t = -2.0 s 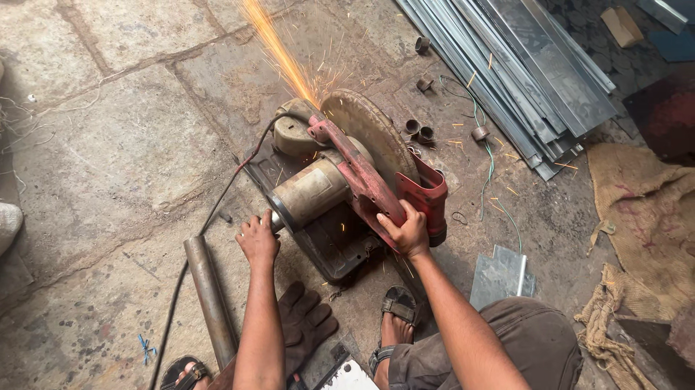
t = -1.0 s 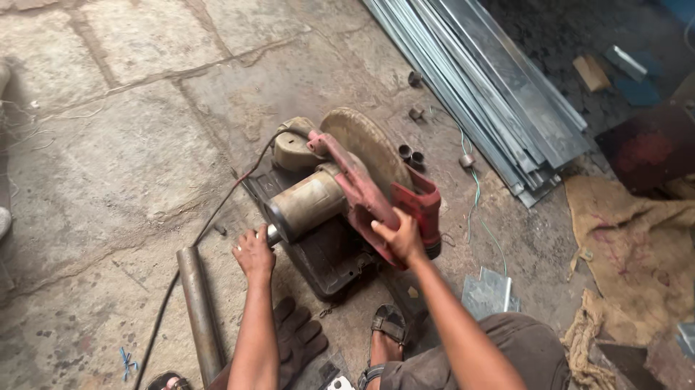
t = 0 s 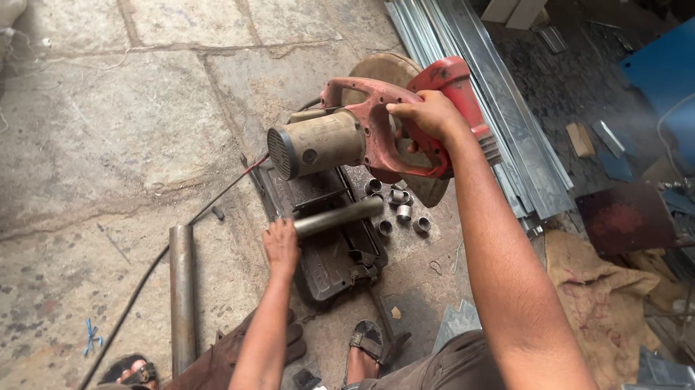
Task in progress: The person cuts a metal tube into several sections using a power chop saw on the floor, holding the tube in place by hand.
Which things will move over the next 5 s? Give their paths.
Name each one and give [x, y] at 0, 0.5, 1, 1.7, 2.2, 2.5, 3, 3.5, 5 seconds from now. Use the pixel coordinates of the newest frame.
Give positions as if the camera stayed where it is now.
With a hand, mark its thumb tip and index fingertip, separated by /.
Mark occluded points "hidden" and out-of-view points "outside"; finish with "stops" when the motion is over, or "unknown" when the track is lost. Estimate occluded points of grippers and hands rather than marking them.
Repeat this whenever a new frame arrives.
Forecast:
red chop saw: [371, 132] [369, 155] [377, 169] [379, 167] [377, 166] [376, 166] [375, 161] [381, 159] [370, 180]
shiny steel tube: [331, 220] [313, 213] [301, 210] [307, 207] [307, 206] [307, 205] [305, 199] [309, 198] [290, 214]
left hand: [284, 237]/[285, 223] [287, 237]/[273, 214] [297, 225]/[283, 207] [303, 225]/[288, 205] [303, 224]/[285, 203] [303, 222]/[288, 204] [299, 218]/[284, 201] [299, 216]/[285, 199] [292, 229]/[277, 206]
right hand: [390, 110]/[399, 114] [401, 169]/[402, 151] [412, 198]/[416, 185] [418, 198]/[419, 193] [415, 197]/[415, 193] [414, 199]/[415, 194] [416, 195]/[415, 191] [422, 187]/[421, 181] [407, 208]/[410, 206]

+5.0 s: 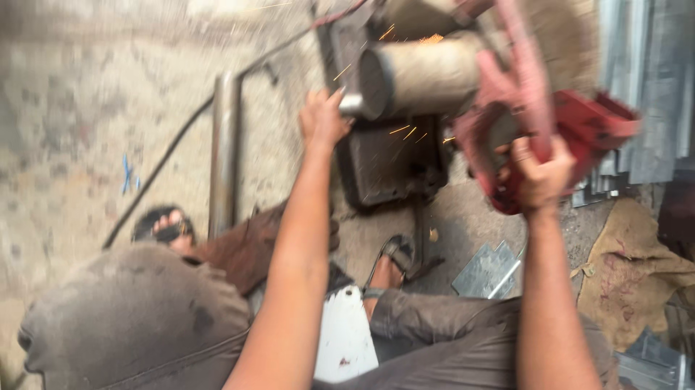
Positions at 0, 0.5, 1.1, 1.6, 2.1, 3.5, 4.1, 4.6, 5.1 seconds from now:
red chop saw: [483, 87] [480, 90] [483, 106] [472, 101] [460, 99] [443, 99] [438, 100] [441, 106] [443, 104]
shiny steel tube: [353, 105] [341, 116] hidden hidden hidden hidden hidden hidden hidden
left hand: [350, 123]/[342, 90] [343, 131]/[339, 105] [339, 137]/[324, 118] [336, 135]/[322, 117] [334, 128]/[325, 111] [330, 120]/[325, 104] [326, 121]/[323, 101] [319, 126]/[323, 103] [318, 116]/[324, 97]
right hand: [519, 138]/[521, 138] [492, 150]/[503, 148] [486, 157]/[498, 154] [480, 156]/[502, 150] [471, 160]/[487, 154] [452, 163]/[466, 164] [449, 164]/[467, 163] [450, 168]/[465, 168] [449, 172]/[467, 169]

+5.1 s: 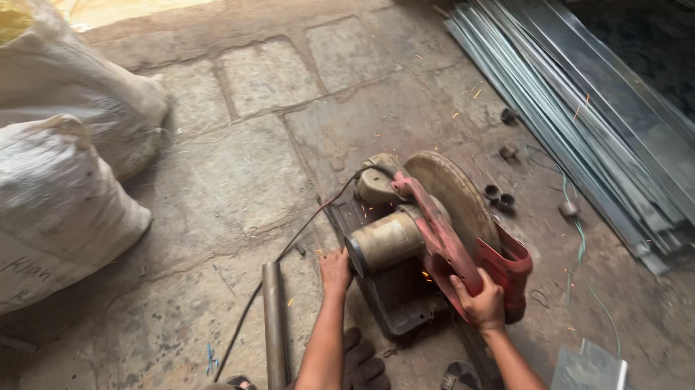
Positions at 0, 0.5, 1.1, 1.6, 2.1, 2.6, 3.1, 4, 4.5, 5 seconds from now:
red chop saw: [424, 227] [428, 211] [415, 192] [433, 210] [445, 216] [456, 220] [431, 224] [425, 221] [436, 225] [436, 227]
shiny steel tube: hidden [379, 255] [387, 248] [374, 252] [385, 241] [379, 244] [374, 247] hidden hidden hidden
left hand: [348, 265]/[347, 250] [358, 277]/[349, 255] [363, 273]/[347, 256] [379, 262]/[362, 252] [386, 251]/[370, 243] unknown
right hand: [453, 279]/[474, 270] [458, 228]/[471, 224] [436, 182]/[449, 185] [473, 234]/[478, 230] [494, 242]/[494, 235] [515, 239]/[512, 235] [470, 251]/[477, 249] [457, 253]/[468, 249] [462, 258]/[474, 253] [466, 262]/[477, 257]

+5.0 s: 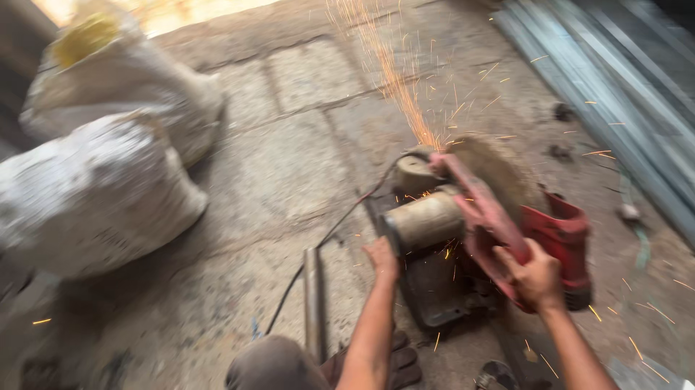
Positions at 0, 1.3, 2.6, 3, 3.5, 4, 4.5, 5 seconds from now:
red chop saw: [467, 214] [457, 221] [451, 222] [452, 222] [452, 226] [451, 221] [449, 196] [462, 171]
shiny steel tube: hidden hidden hidden hidden hidden hidden [409, 243] [432, 240]
left hand: [398, 251]/[389, 237] [383, 252]/[379, 239] [381, 258]/[379, 245] [384, 262]/[380, 247] [384, 260]/[380, 247] [382, 253]/[378, 242] [395, 263]/[381, 241] [403, 263]/[395, 242]
right hand: [497, 251]/[510, 247] [487, 263]/[502, 261] [482, 271]/[495, 269] [483, 272]/[496, 271] [481, 273]/[496, 271] [480, 269]/[496, 263] [477, 209]/[488, 208] [474, 157]/[486, 162]

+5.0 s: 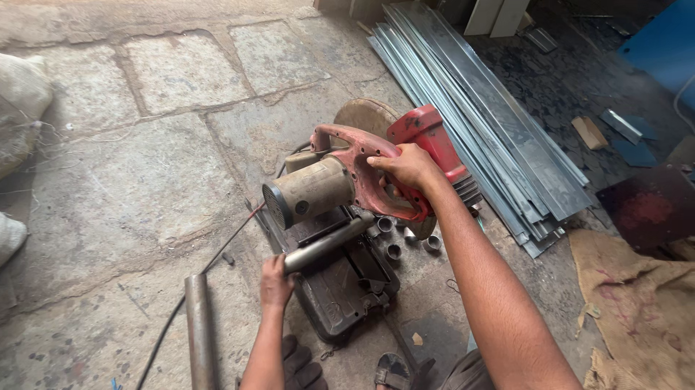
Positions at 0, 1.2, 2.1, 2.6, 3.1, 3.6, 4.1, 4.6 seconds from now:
red chop saw: [358, 177] [358, 192] [364, 200] [364, 193] [358, 197] [355, 210] [358, 212] [366, 214]
left hand: [296, 274]/[286, 253] [304, 261]/[295, 244] [320, 255]/[304, 235] unknown
right hand: [370, 163]/[379, 168] [387, 193]/[393, 192] [408, 222]/[408, 223] [411, 208]/[410, 205] [403, 212]/[405, 212] [390, 233]/[395, 235] [385, 239]/[397, 233] [387, 242]/[406, 229]

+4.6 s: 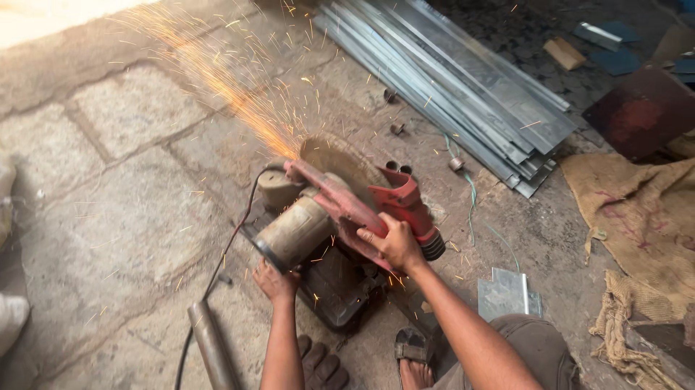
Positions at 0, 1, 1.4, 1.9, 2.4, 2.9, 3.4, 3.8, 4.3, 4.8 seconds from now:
left hand: [296, 269]/[282, 259] [296, 268]/[282, 261] [292, 273]/[281, 264] [294, 272]/[282, 262] [295, 274]/[283, 259] [294, 271]/[284, 259] [280, 269]/[277, 258] [273, 278]/[268, 267] [278, 273]/[273, 260] [283, 269]/[276, 259]
right hand: [359, 235]/[379, 215] [363, 239]/[379, 225] [365, 242]/[381, 227] [364, 244]/[379, 231] [366, 246]/[377, 236] [368, 249]/[378, 239] [371, 255]/[378, 239] unknown

